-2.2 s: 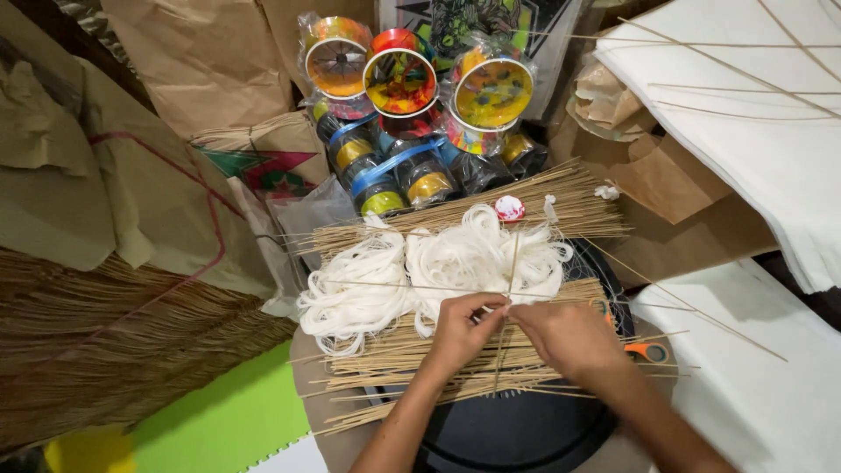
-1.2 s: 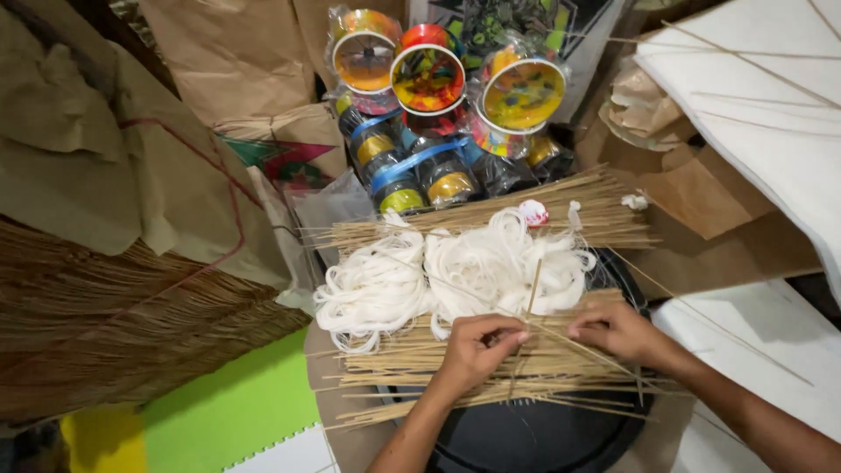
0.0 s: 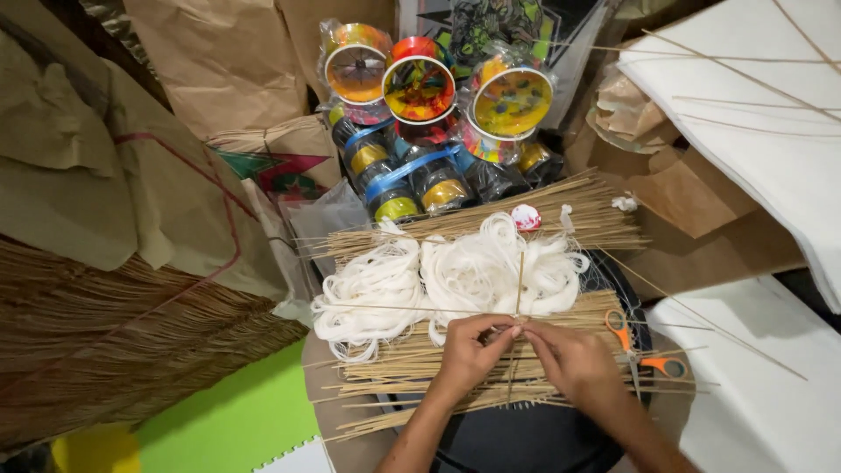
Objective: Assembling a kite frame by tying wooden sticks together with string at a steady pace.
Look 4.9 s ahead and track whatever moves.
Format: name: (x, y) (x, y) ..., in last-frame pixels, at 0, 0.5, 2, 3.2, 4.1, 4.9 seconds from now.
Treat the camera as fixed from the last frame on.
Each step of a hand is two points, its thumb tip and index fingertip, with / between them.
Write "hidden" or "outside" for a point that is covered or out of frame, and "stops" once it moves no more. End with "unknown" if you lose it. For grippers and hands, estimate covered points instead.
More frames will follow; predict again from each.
crossed wooden stick kite frame: (518, 319) (531, 343) (516, 321) (510, 313) (487, 311) (505, 352)
left hand: (518, 329)/(520, 326) (535, 354)/(535, 348) (518, 332)/(520, 326) (513, 327)/(511, 319) (492, 325)/(491, 320) (510, 363)/(507, 358)
right hand: (530, 342)/(523, 324) (526, 299)/(518, 303) (581, 391)/(560, 392) (586, 403)/(575, 416) (542, 365)/(533, 369) (508, 288)/(500, 295)

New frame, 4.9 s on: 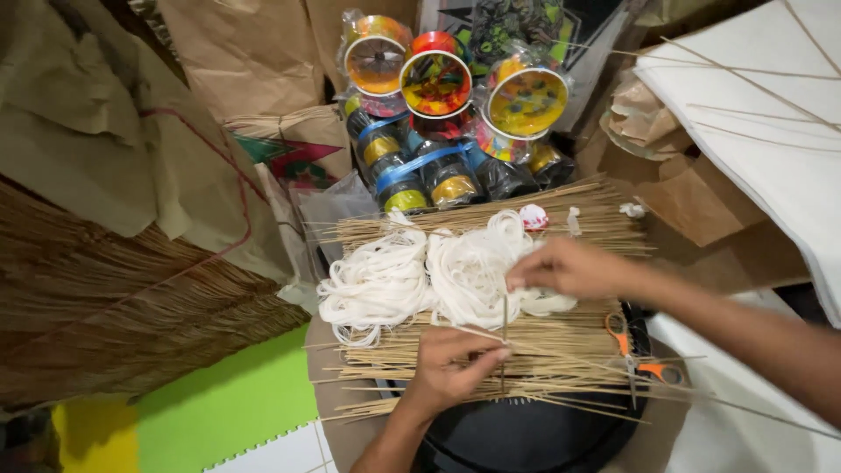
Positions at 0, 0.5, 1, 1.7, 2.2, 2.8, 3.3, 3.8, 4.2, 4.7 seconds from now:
crossed wooden stick kite frame: (506, 342) (506, 301) (543, 360) (524, 327) (531, 347) (541, 363) (508, 301) (549, 366) (503, 320) (536, 334)
left hand: (510, 352)/(508, 348) (504, 314)/(506, 310) (541, 372)/(538, 365) (523, 339)/(522, 332) (530, 357)/(530, 351) (542, 373)/(540, 368) (509, 312)/(508, 310) (551, 376)/(547, 372) (509, 330)/(508, 323) (527, 345)/(533, 339)
right hand: (513, 282)/(505, 289) (563, 381)/(545, 387) (523, 279)/(514, 285) (582, 379)/(553, 369) (533, 291)/(536, 296) (544, 295)/(536, 301) (552, 374)/(534, 362) (534, 276)/(525, 279) (539, 330)/(529, 344) (557, 352)/(551, 360)

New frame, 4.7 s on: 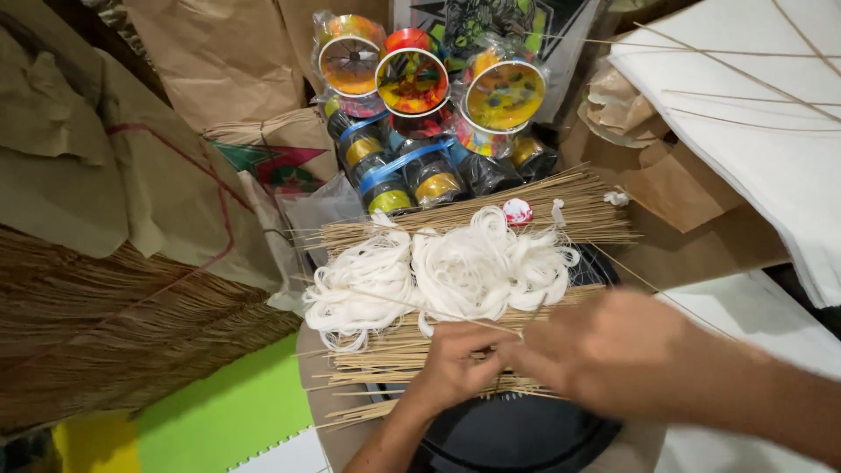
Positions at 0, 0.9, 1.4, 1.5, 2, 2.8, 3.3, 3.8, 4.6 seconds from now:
crossed wooden stick kite frame: (519, 335) (477, 292) (529, 373) (503, 360) (490, 302) (480, 327) (492, 307) (501, 304) (522, 289)
left hand: (511, 346)/(516, 340) (480, 307)/(478, 296) (528, 381)/(525, 379) (507, 369)/(505, 367) (493, 313)/(489, 309) (488, 336)/(485, 333) (496, 321)/(495, 314) (507, 319)/(508, 315) (525, 305)/(522, 298)
right hand: (536, 354)/(531, 362) (571, 367)/(532, 367) (493, 251)/(485, 256) (510, 263)/(503, 270) (557, 385)/(539, 388) (530, 304)/(520, 316) (536, 308)/(528, 267) (507, 301)/(501, 305) (517, 285)/(515, 281)

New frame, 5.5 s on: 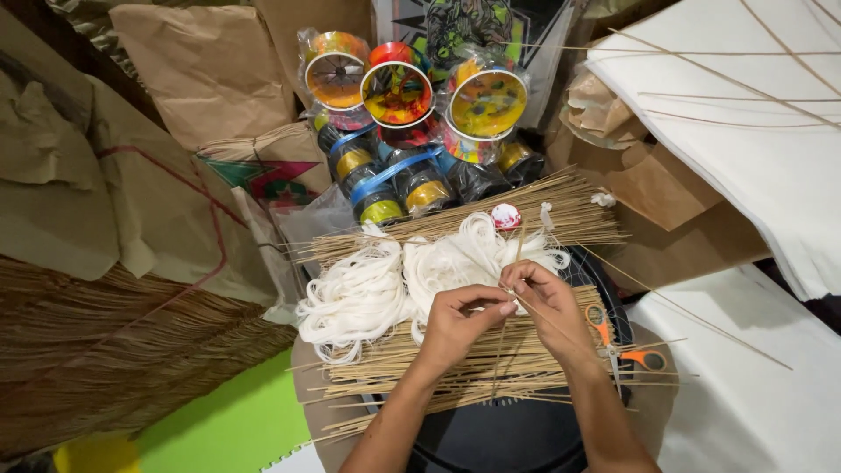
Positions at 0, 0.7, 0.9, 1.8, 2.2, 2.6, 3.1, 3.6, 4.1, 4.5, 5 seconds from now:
crossed wooden stick kite frame: (510, 292) (505, 283) (501, 278) (491, 276) (491, 273) (508, 296) (524, 335) (498, 315) (502, 324) (529, 363) (497, 334)
left hand: (512, 309)/(511, 296) (507, 297)/(502, 287) (503, 291)/(498, 280) (493, 284)/(491, 275) (492, 284)/(491, 277) (511, 310)/(510, 299) (524, 346)/(523, 340) (499, 323)/(499, 319) (507, 334)/(508, 329) (527, 369)/(529, 366) (499, 341)/(497, 338)
right hand: (513, 282)/(509, 289) (512, 278)/(508, 278) (511, 280)/(505, 276) (500, 283)/(495, 277) (505, 291)/(495, 287) (503, 269)/(503, 282) (516, 273)/(517, 278) (532, 330)/(522, 328) (502, 333)/(518, 333) (508, 312)/(514, 317) (523, 330)/(518, 341)

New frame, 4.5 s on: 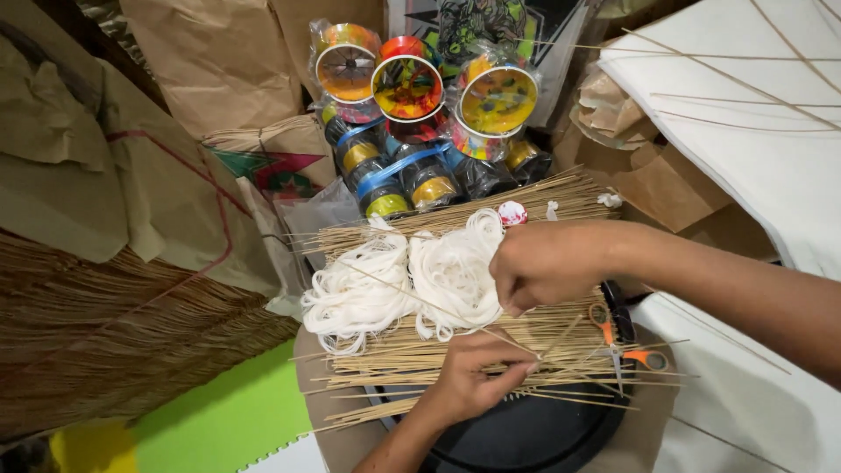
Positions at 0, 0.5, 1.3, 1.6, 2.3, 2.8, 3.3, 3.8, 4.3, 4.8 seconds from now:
crossed wooden stick kite frame: (537, 357) (506, 328) (510, 278) (520, 289) (526, 296) (517, 286) (514, 288) stops
left hand: (535, 363)/(537, 361) (508, 336)/(506, 332) (512, 289)/(507, 279) (520, 302)/(519, 291) (529, 309)/(529, 299) (517, 299)/(518, 293) (511, 299)/(517, 290) (513, 300)/(510, 296) (514, 296)/(518, 292) (510, 294)/(509, 292)
right hand: (518, 307)/(523, 312) (531, 326)/(525, 336) (532, 285)/(525, 285) (537, 260)/(531, 260) (525, 276)/(517, 278) (542, 268)/(542, 254) (504, 318)/(507, 304) (506, 320)/(512, 314) (517, 309)/(518, 296) (516, 305)/(515, 288)

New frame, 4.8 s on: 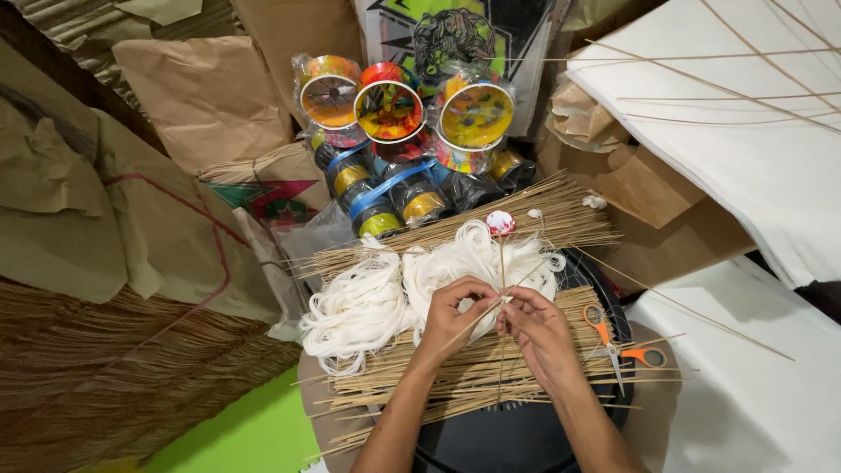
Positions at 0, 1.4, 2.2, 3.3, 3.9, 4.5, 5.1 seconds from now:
crossed wooden stick kite frame: (503, 300) (501, 300) (489, 332) (520, 296) (516, 315) (516, 329) (511, 337)
left hand: (498, 299)/(498, 298) (531, 275)/(518, 282) (493, 297)/(495, 307) (514, 311)/(513, 311) (530, 322)/(524, 316) (522, 289)/(526, 315) (516, 303)/(524, 317)
right hand: (507, 310)/(505, 293) (490, 309)/(501, 295) (488, 341)/(494, 331) (518, 307)/(527, 293) (515, 308)/(520, 307) (514, 340)/(519, 329) (508, 347)/(516, 341)

